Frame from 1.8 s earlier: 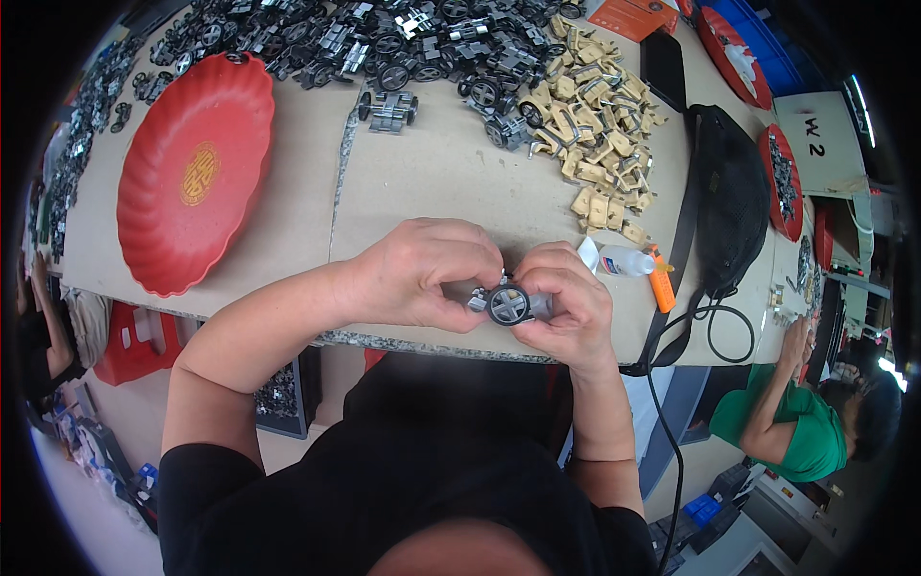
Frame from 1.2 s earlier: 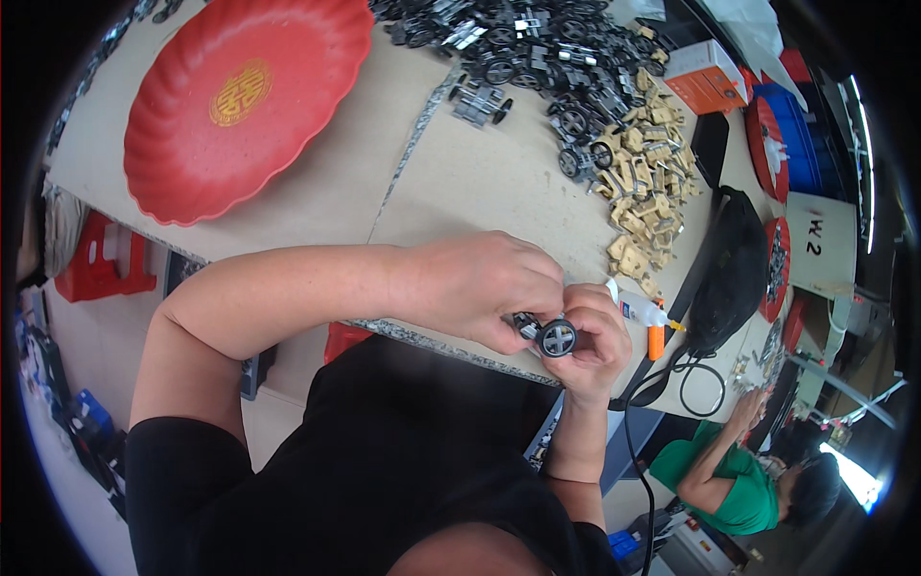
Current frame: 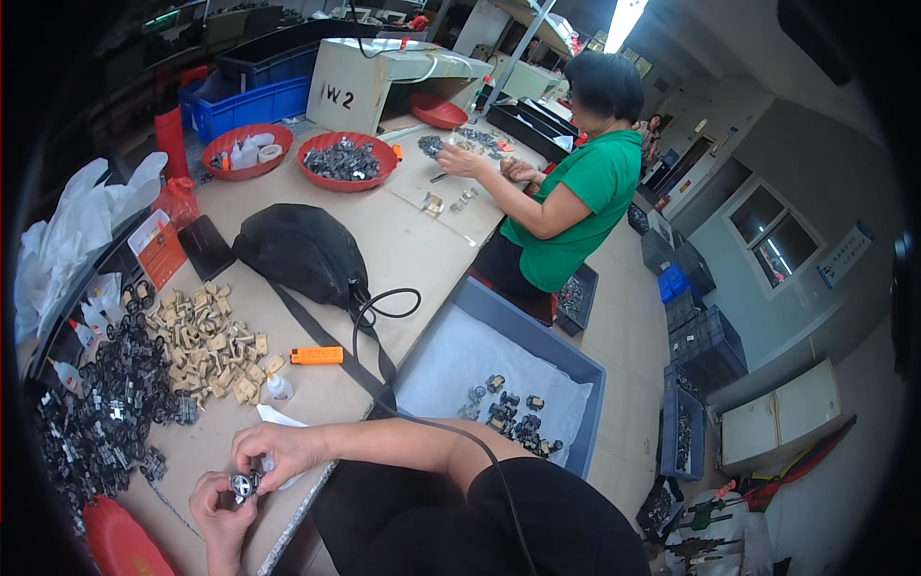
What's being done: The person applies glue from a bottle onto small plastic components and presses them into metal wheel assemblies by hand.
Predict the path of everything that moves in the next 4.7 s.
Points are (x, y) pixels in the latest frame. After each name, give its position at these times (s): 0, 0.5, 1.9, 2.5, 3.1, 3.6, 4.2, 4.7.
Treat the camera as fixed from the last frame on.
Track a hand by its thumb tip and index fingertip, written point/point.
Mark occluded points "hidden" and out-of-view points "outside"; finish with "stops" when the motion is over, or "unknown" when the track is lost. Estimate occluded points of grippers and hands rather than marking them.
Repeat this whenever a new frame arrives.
black and silver wheel assembly with tan plastic insert: (243, 485) (242, 482) (237, 481) (236, 481) (244, 476) (230, 464) (223, 469) (227, 477)
left hand: (253, 498)/(237, 491) (251, 495)/(235, 489) (246, 496)/(229, 487) (243, 495)/(228, 487) (248, 494)/(230, 484) (236, 484)/(226, 472) (232, 486)/(219, 473) (244, 487)/(224, 483)
right hand: (270, 498)/(254, 477) (269, 496)/(254, 475) (265, 497)/(249, 477) (264, 496)/(248, 477) (266, 494)/(252, 473) (252, 489)/(240, 466) (246, 494)/(235, 469) (255, 489)/(243, 467)

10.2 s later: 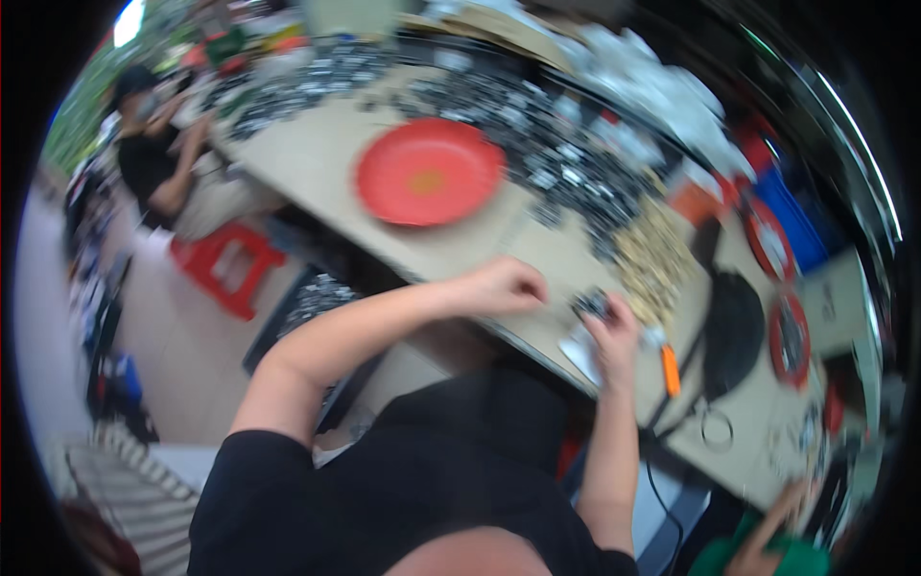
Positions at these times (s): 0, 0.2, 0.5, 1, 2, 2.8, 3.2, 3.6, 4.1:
black and silver wheel assembly with tan plastic insert: (591, 304) (597, 315) (603, 307) (589, 319) (593, 314) (589, 320) (585, 324) stops
left hand: (540, 312)/(548, 307) (576, 318)/(586, 299) (588, 315)/(605, 300) (574, 318)/(591, 307) (577, 325)/(590, 309) (572, 320)/(590, 304) (568, 327)/(582, 313) stops
right hand: (586, 323)/(599, 303) (592, 331)/(607, 316) (600, 326)/(616, 313) (592, 337)/(608, 317) (588, 330)/(603, 317) (588, 336)/(601, 318) (585, 341)/(597, 323) unknown

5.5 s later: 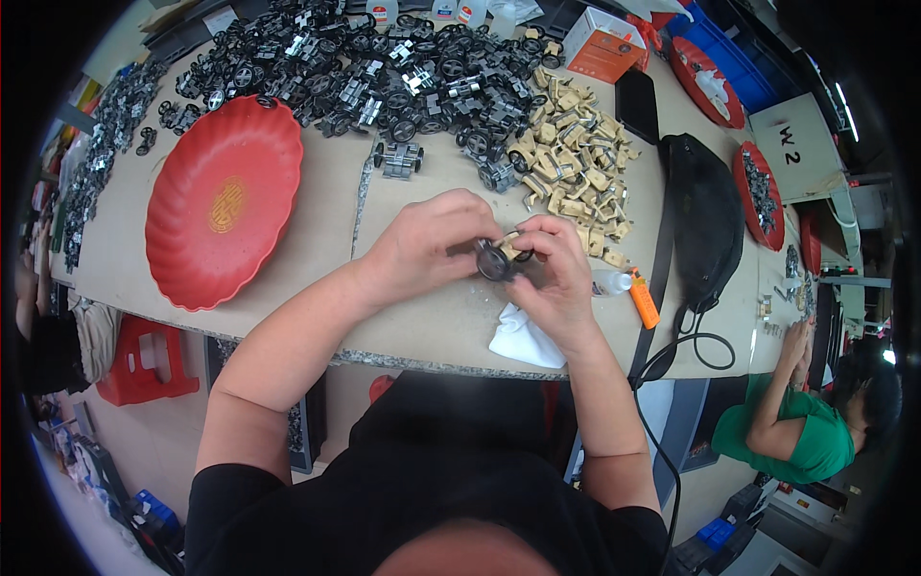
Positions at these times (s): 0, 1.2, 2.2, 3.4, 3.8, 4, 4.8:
black and silver wheel assembly with tan plastic insert: (499, 258) (506, 280) (511, 263) (519, 267) (505, 265) (503, 269) (498, 280)
left hand: (481, 263)/(497, 236) (472, 292)/(490, 266) (481, 263)/(507, 222) (496, 284)/(516, 254) (483, 284)/(496, 249) (479, 288)/(493, 256) (478, 297)/(490, 269)
right hand: (505, 276)/(514, 242) (503, 297)/(517, 262) (514, 281)/(527, 258) (506, 289)/(518, 252) (500, 288)/(515, 255) (499, 293)/(512, 265) (497, 303)/(510, 274)

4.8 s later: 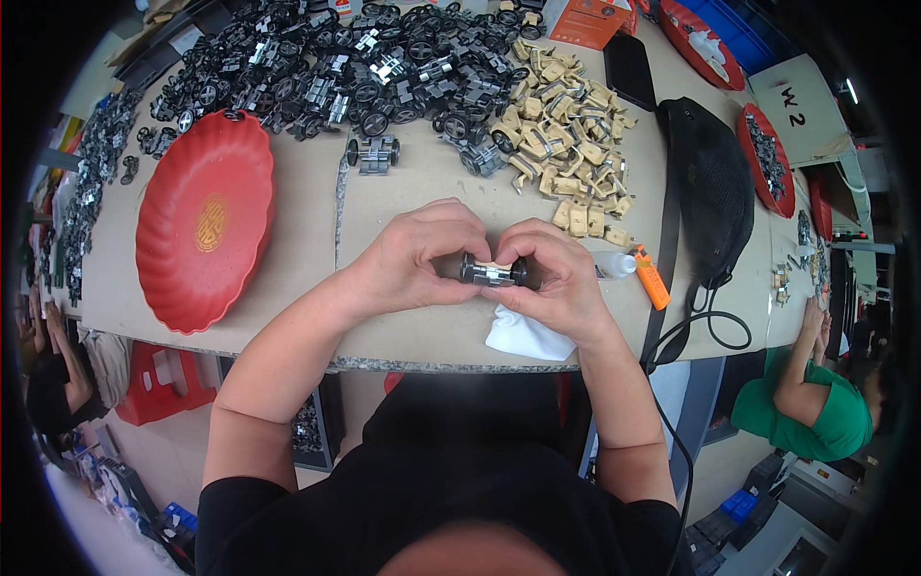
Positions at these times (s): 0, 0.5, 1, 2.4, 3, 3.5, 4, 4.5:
black and silver wheel assembly with tan plastic insert: (494, 272) (495, 271) (494, 271) (488, 264) (486, 275) (481, 271) (483, 254) (422, 238)
left hand: (474, 291)/(483, 261) (478, 288)/(484, 259) (475, 292)/(483, 262) (465, 282)/(476, 254) (469, 294)/(480, 266) (460, 284)/(469, 260) (465, 272)/(472, 243) (409, 250)/(407, 221)
right hand: (494, 296)/(506, 264) (495, 294)/(508, 265) (492, 294)/(505, 265) (492, 286)/(500, 255) (492, 294)/(497, 263) (492, 292)/(495, 260) (486, 279)/(493, 247) (450, 277)/(450, 247)

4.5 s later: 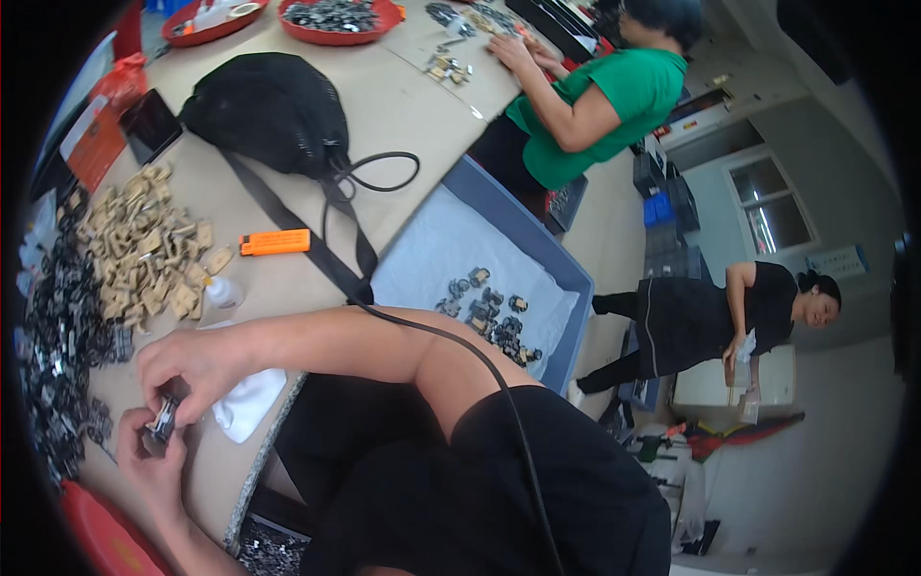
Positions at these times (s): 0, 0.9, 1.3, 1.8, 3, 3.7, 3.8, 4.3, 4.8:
black and silver wheel assembly with tan plastic insert: (163, 420) (200, 332) (196, 327) (191, 322) (203, 333) (173, 366) stops
left hand: (174, 430)/(153, 418) (220, 347)/(197, 335) (192, 322)/(179, 308) (205, 346)/(187, 334) (215, 362)/(196, 352) (183, 388)/(153, 350) (186, 390)/(159, 357) stops
right hand: (190, 424)/(169, 410) (249, 339)/(212, 317) (210, 307)/(186, 282) (203, 329)/(186, 302) (223, 342)/(208, 316) (197, 380)/(171, 352) stops

